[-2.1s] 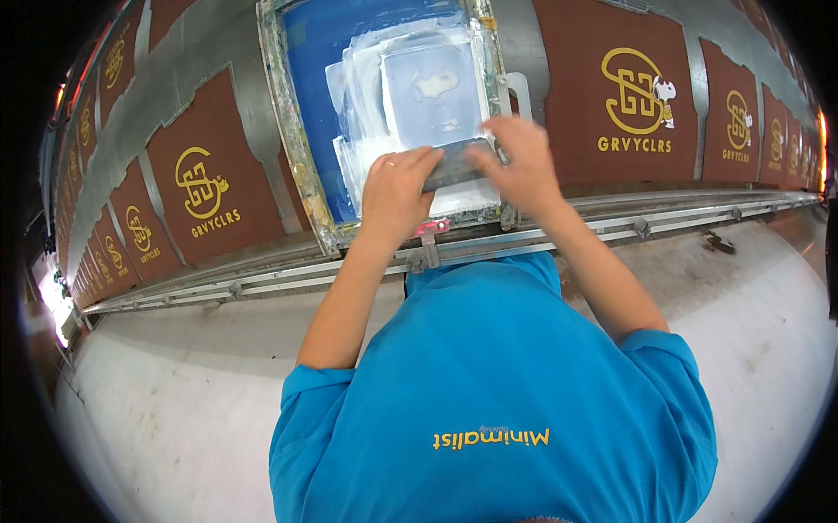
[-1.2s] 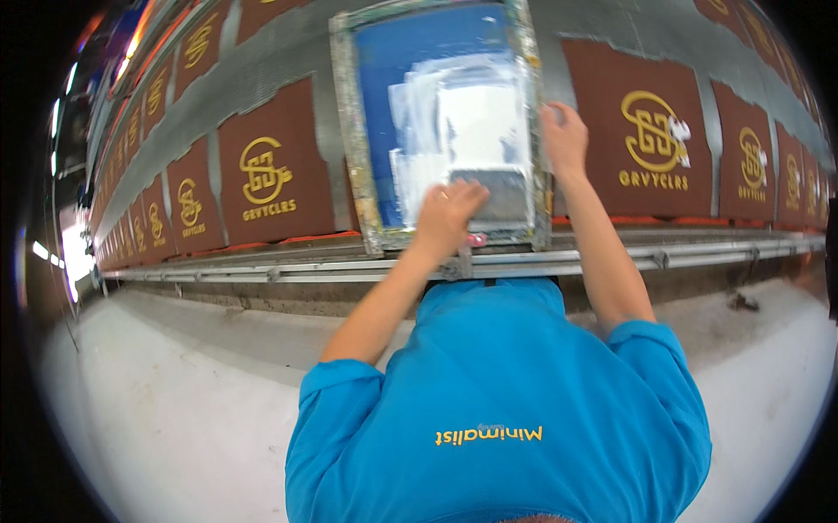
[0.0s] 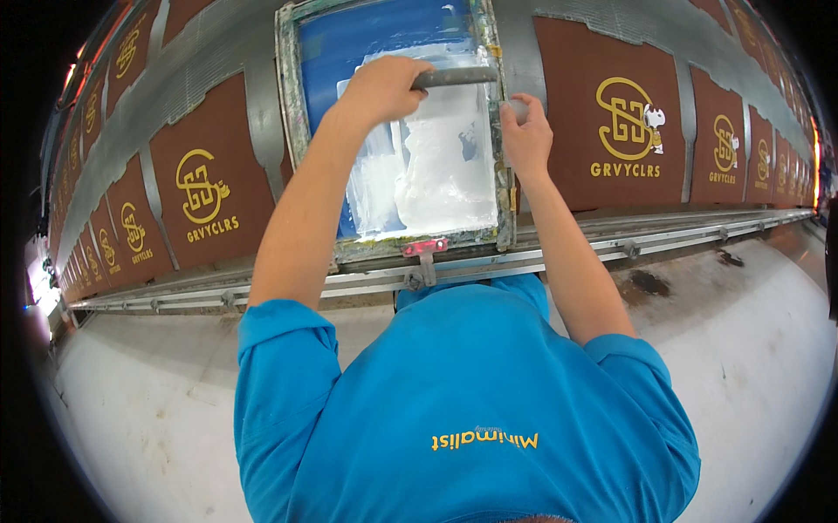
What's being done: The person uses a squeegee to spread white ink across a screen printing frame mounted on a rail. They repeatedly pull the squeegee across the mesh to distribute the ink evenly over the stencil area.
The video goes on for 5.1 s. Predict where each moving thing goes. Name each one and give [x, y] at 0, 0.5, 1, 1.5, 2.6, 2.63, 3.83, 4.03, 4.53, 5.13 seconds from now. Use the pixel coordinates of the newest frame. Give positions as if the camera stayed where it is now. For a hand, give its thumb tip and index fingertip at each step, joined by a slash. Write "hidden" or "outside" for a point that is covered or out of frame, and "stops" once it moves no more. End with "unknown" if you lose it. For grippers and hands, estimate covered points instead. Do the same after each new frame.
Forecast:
blue mesh screen printing frame: [395, 120] [399, 119] [399, 119] [399, 119] [389, 119] [381, 120] [229, 172] stops
dark gray squeegee: [443, 78] [438, 72] [442, 101] [450, 184] [453, 215] [446, 213] [236, 148] [234, 126] [245, 183] [238, 141]
left hand: [420, 96]/[428, 76] [423, 85]/[420, 79] [427, 122]/[420, 110] [426, 205]/[439, 177] [421, 242]/[442, 210] [415, 242]/[435, 209] [225, 165]/[226, 155] [225, 139]/[223, 134] [240, 191]/[238, 183] [233, 154]/[230, 147]
right hand: [503, 105]/[515, 99] [453, 84]/[463, 73] [453, 112]/[469, 98] [465, 196]/[471, 181] [512, 85]/[519, 80] [505, 82]/[512, 77] [284, 149]/[301, 133] [276, 142]/[298, 125] [252, 185]/[251, 178] [246, 146]/[246, 135]

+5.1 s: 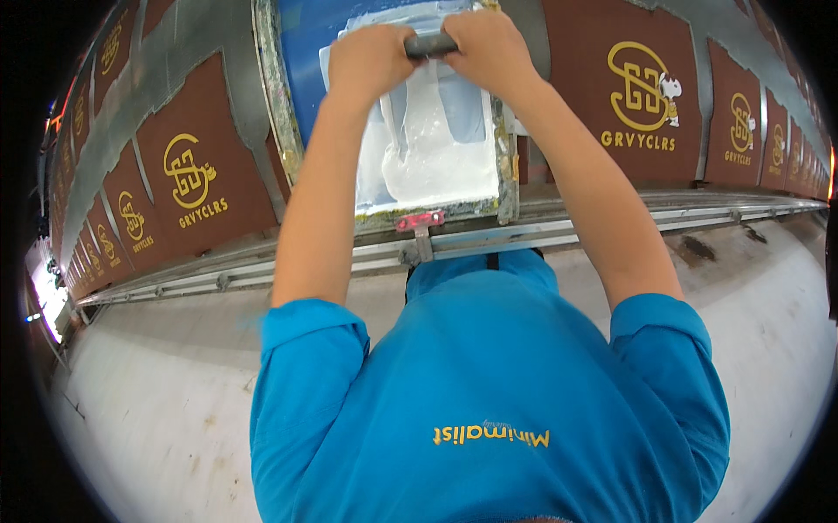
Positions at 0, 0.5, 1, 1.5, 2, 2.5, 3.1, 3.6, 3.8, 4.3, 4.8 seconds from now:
blue mesh screen printing frame: [388, 89] [384, 85] [383, 75] [360, 84] [217, 144] [213, 155] [213, 158] [207, 157] [207, 157] [207, 157] [190, 162]
dark gray squeegee: [431, 46] [449, 181] [427, 49] [430, 180] [219, 222] [205, 217] [204, 121] [209, 122] [226, 198] [205, 115] [234, 220]
left hand: [419, 60]/[409, 52] [419, 210]/[441, 174] [402, 75]/[423, 48] [399, 214]/[416, 178] [221, 241]/[214, 224] [210, 229]/[209, 228] [196, 140]/[199, 127] [206, 142]/[203, 136] [219, 203]/[215, 196] [201, 133]/[198, 127] [226, 238]/[226, 212]
right hand: [443, 54]/[452, 40] [512, 81]/[532, 66] [509, 59]/[514, 53] [490, 35]/[502, 30] [273, 108]/[284, 94] [256, 121]/[272, 102] [254, 127]/[271, 108] [218, 131]/[220, 120] [238, 197]/[230, 188] [217, 122]/[220, 105] [228, 155]/[240, 132]

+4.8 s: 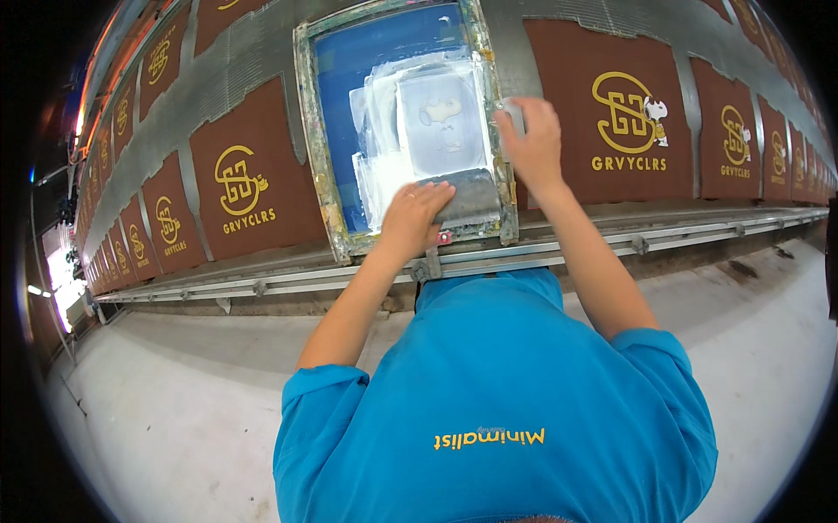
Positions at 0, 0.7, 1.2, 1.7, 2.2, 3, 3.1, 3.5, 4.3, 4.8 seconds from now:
blue mesh screen printing frame: [403, 120] [405, 112] [297, 145] [247, 174] [228, 185] [228, 185] [228, 185] [228, 185] [244, 166] [189, 197]
dark gray squeegee: [457, 199] [453, 157] [343, 214] [261, 207] [244, 132] [247, 130] [258, 143] [261, 225] [264, 206] [209, 248]
left hand: [432, 219]/[451, 187] [431, 178]/[448, 153] [331, 242]/[338, 211] [250, 220]/[258, 203] [243, 144]/[245, 137] [244, 150]/[245, 141] [253, 160]/[252, 153] [260, 239]/[262, 220] [254, 221]/[259, 201] [208, 262]/[207, 245]
right hand: [492, 123]/[508, 106] [505, 92]/[509, 88] [382, 104]/[392, 99] [299, 147]/[312, 140] [248, 135]/[257, 115] [252, 139]/[258, 127] [264, 152]/[268, 142] [258, 223]/[265, 207] [290, 145]/[306, 130] [217, 173]/[228, 163]

